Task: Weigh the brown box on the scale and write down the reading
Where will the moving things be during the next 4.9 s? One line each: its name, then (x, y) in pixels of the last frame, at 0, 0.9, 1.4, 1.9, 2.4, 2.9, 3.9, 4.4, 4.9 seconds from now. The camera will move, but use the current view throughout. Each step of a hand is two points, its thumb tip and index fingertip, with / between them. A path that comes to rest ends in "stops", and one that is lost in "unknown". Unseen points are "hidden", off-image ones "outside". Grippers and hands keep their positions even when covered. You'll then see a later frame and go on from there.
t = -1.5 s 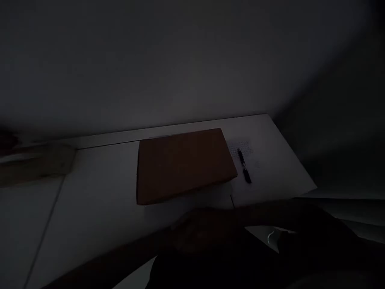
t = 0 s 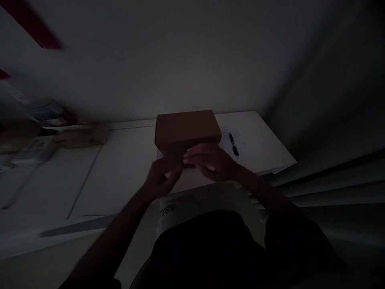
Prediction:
brown cardboard box: (187, 131) (186, 133) (186, 133) (187, 133) (186, 132) (156, 130) (105, 161) (112, 162) (123, 168)
right hand: (198, 166)/(186, 164) (216, 136)/(213, 122) (214, 137)/(210, 128) (214, 137)/(210, 130) (212, 134)/(208, 126) (186, 131)/(182, 114) (125, 156)/(124, 136) (128, 158)/(126, 138) (137, 153)/(141, 130)

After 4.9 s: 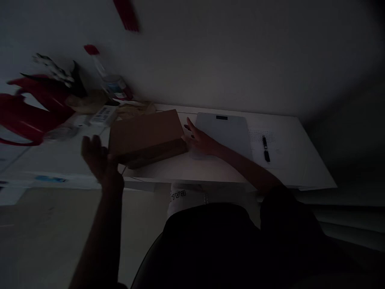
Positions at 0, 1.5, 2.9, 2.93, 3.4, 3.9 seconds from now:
black pen: (266, 149) (271, 145) (295, 137) stops
left hand: (121, 158)/(87, 137) (270, 184)/(276, 178) stops
right hand: (181, 137)/(186, 116) (273, 139)/(266, 138) (275, 135)/(277, 141) stops

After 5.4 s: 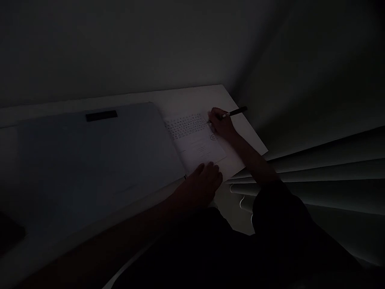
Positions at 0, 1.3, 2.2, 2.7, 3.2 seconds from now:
black pen: (229, 114) (206, 141) stops
right hand: (209, 111)/(214, 121) (209, 122)/(201, 122) (113, 152)/(121, 140) unknown

